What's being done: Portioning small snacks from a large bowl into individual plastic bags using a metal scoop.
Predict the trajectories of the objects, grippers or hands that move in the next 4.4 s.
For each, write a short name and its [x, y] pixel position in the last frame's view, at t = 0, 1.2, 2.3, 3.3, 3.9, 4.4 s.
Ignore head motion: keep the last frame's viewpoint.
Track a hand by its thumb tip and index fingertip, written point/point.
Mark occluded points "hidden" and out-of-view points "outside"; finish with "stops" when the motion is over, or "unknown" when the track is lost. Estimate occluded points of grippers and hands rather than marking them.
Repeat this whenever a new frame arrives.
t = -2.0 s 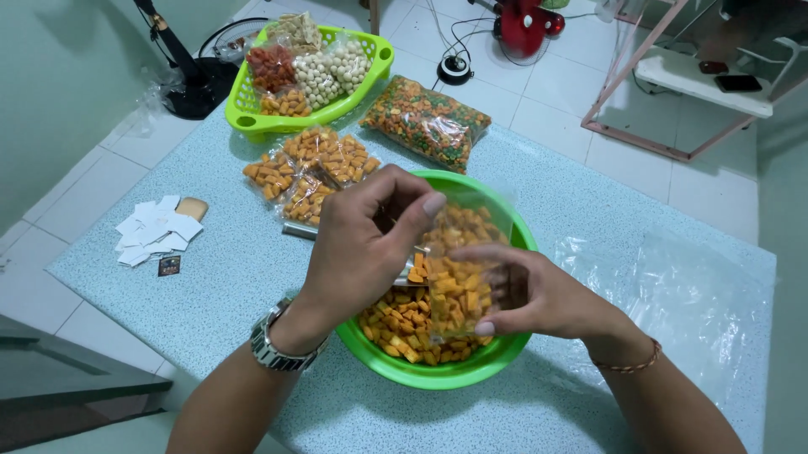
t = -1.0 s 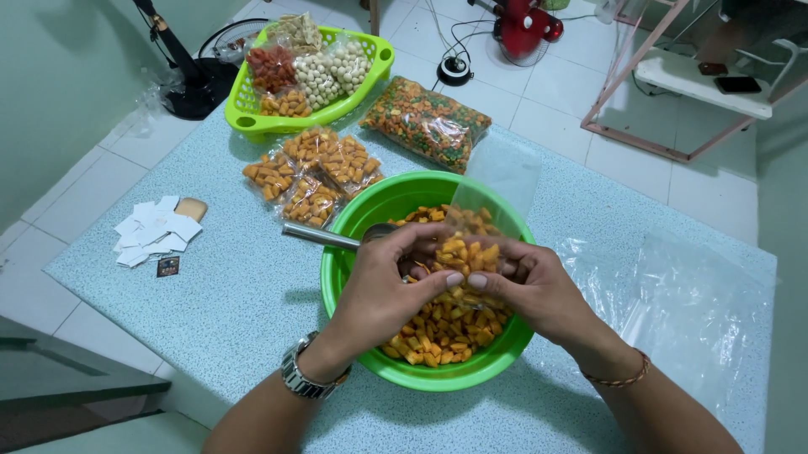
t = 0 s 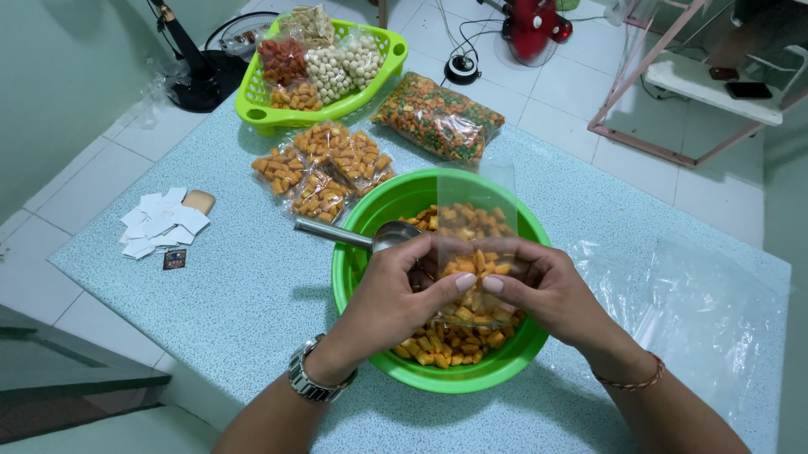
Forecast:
clear plastic bag of orange snacks: [477, 259] [484, 291] [291, 182] [314, 187] stops
small clear plastic bag: hidden hidden hidden hidden [532, 376] [488, 438]
left hand: [472, 282]/[472, 251] [434, 266]/[480, 266] [288, 208]/[277, 180] [279, 230]/[271, 214] [326, 419]/[324, 413] [483, 441]/[479, 444]
right hand: [486, 286]/[473, 247] [537, 235]/[477, 241] [545, 278]/[538, 221] [685, 299]/[680, 258] [546, 376]/[544, 356] outside/[494, 439]

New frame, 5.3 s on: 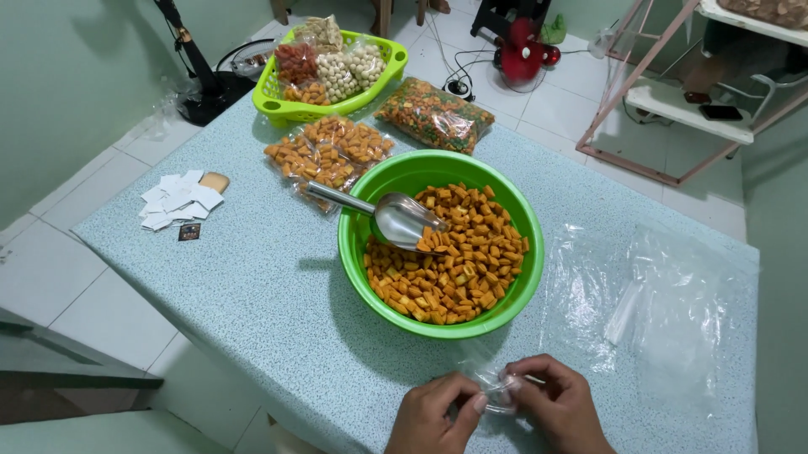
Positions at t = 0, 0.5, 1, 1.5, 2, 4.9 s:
small clear plastic bag: [491, 385] [496, 393] [489, 396] [471, 410] [495, 413] outside
left hand: [484, 398]/[479, 401] [482, 395]/[482, 407] [499, 430]/[503, 426] [472, 411]/[478, 393] [493, 422]/[484, 405] outside
right hand: [509, 384]/[507, 374] [515, 383]/[516, 375] [514, 394]/[517, 391] [481, 417]/[472, 417] [482, 438]/[492, 395] outside

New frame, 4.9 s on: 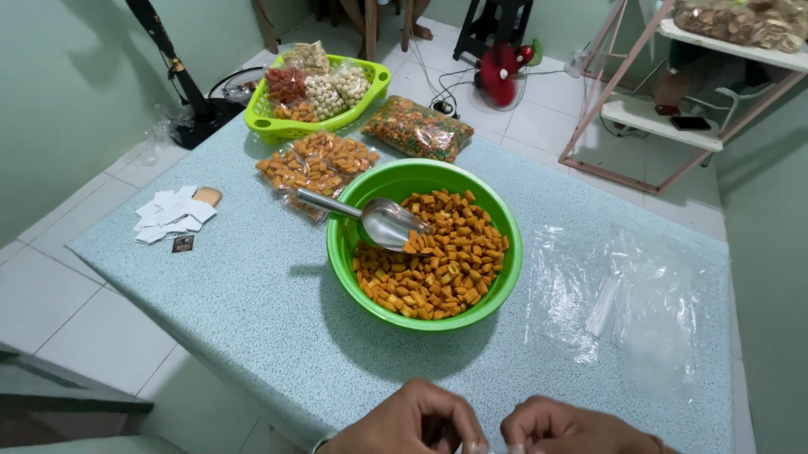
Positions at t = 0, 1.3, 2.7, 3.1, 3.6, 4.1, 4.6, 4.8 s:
small clear plastic bag: [492, 448] [470, 277] [450, 250] [453, 249] [447, 235] [465, 246] [459, 290] [458, 329]
left hand: outside/[480, 451] [456, 288]/[457, 285] [415, 244]/[438, 255] [415, 242]/[438, 245] [435, 267]/[417, 201] [467, 279]/[463, 207] [452, 314]/[467, 301] [449, 333]/[463, 330]
right hand: [533, 453]/outside [512, 293]/[488, 251] [494, 267]/[489, 208] [482, 281]/[515, 186] [473, 284]/[486, 198] [447, 288]/[454, 185] [469, 320]/[430, 233] [487, 323]/[450, 289]

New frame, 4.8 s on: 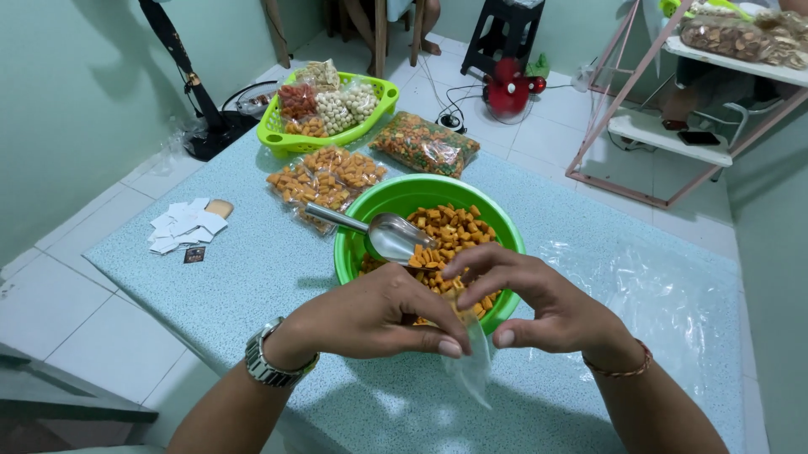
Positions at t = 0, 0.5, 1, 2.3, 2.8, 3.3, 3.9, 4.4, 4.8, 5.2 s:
small clear plastic bag: [467, 351] [458, 406] [462, 395] [540, 219] [536, 212] [536, 212] [519, 220] [494, 224] stops
metal scoop: [385, 235] [385, 235] [385, 235] [397, 239] [398, 244] [397, 220] [411, 220] [411, 237] [419, 237] [427, 236]
left hand: [459, 354]/[472, 351] [439, 388]/[443, 388] [438, 384]/[454, 389] [404, 262]/[410, 212] [387, 277]/[378, 221] [369, 253]/[380, 192] [387, 224]/[398, 197] [403, 272]/[390, 220] [424, 266]/[395, 226] [431, 268]/[401, 229]
right hand: [496, 345]/[460, 310] [508, 374]/[493, 384] [491, 339]/[477, 342] [513, 251]/[522, 192] [548, 207]/[512, 183] [519, 211]/[521, 179] [486, 236]/[520, 177] [483, 244]/[489, 190] [481, 249]/[488, 189] [476, 245]/[493, 188]

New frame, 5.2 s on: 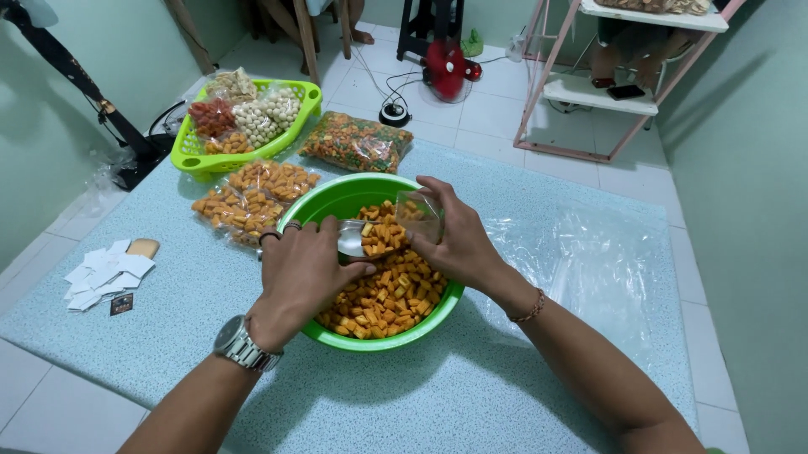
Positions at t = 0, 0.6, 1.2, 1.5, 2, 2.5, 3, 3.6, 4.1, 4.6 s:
small clear plastic bag: [419, 217] [419, 218] [419, 217] [422, 215] [420, 217] [410, 233] [409, 243] [405, 245] stops
metal scoop: [355, 238] [359, 236] [359, 236] [354, 231] [320, 233] [304, 239] [321, 253] stops
left hand: [368, 269]/[332, 235] [374, 264]/[341, 222] [373, 264]/[340, 220] [369, 261]/[335, 219] [334, 265]/[296, 214] [324, 277]/[279, 204] [338, 292]/[306, 244] [341, 286]/[313, 235] [341, 287]/[321, 226] [323, 295]/[318, 218]
right hand: [408, 238]/[415, 178] [409, 238]/[414, 179] [408, 238]/[413, 182] [407, 235]/[424, 173] [406, 237]/[420, 176] [396, 259]/[397, 200] [398, 265]/[391, 214] [397, 269]/[385, 225] [400, 269]/[386, 221] [393, 283]/[385, 216]

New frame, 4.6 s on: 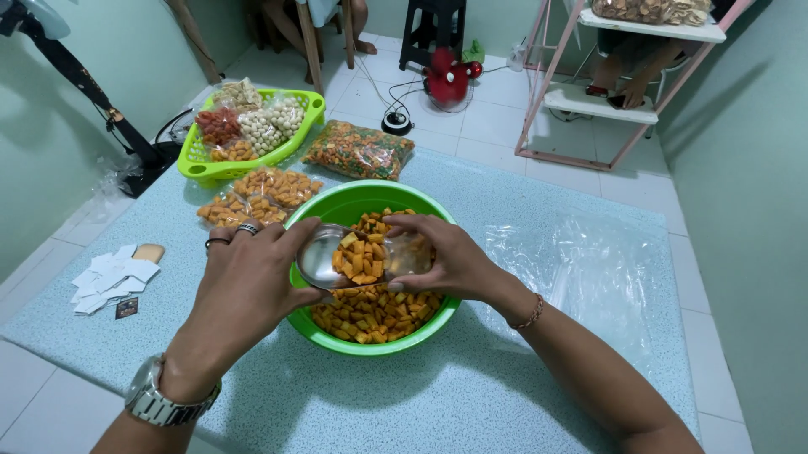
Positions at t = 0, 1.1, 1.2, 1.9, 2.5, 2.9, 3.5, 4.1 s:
small clear plastic bag: [407, 255] [409, 252] [411, 249] [409, 246] [413, 249] [403, 248] [385, 243] [380, 242]
metal scoop: [328, 257] [346, 228] [349, 225] [330, 225] [337, 248] stops
left hand: [324, 300]/[321, 224] [339, 269]/[342, 196] [341, 263]/[346, 187] [321, 263]/[319, 185] [332, 284]/[312, 233] [368, 253]/[364, 205] [369, 224]/[381, 221] [360, 227]/[348, 199]
right hand: [393, 288]/[386, 222] [395, 289]/[385, 216] [398, 282]/[389, 208] [398, 269]/[392, 204] [404, 252]/[406, 189] [395, 257]/[404, 193] [386, 257]/[381, 221] [384, 266]/[373, 220]

